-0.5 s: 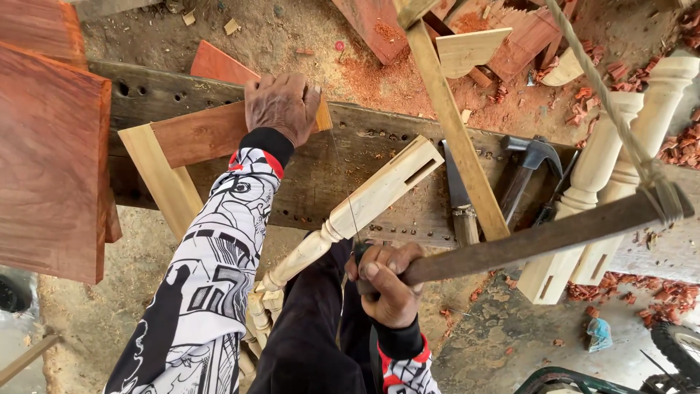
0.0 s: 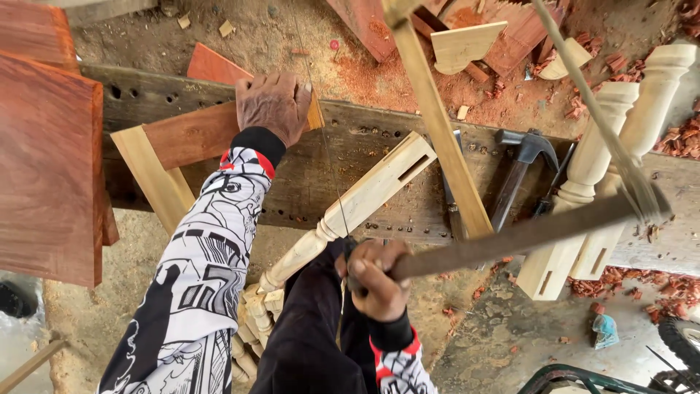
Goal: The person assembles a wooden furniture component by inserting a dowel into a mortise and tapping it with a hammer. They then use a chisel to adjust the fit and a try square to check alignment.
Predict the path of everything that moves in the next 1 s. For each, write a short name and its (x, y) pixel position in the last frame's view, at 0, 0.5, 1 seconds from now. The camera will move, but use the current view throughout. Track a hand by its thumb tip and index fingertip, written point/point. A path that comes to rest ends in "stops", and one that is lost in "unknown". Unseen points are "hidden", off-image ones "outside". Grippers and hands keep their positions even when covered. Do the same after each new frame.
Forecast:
wooden bow saw: (429, 101) (426, 95) (457, 139)
right hand: (363, 274)/(382, 272) (362, 255)/(385, 252) (391, 333)/(418, 332)

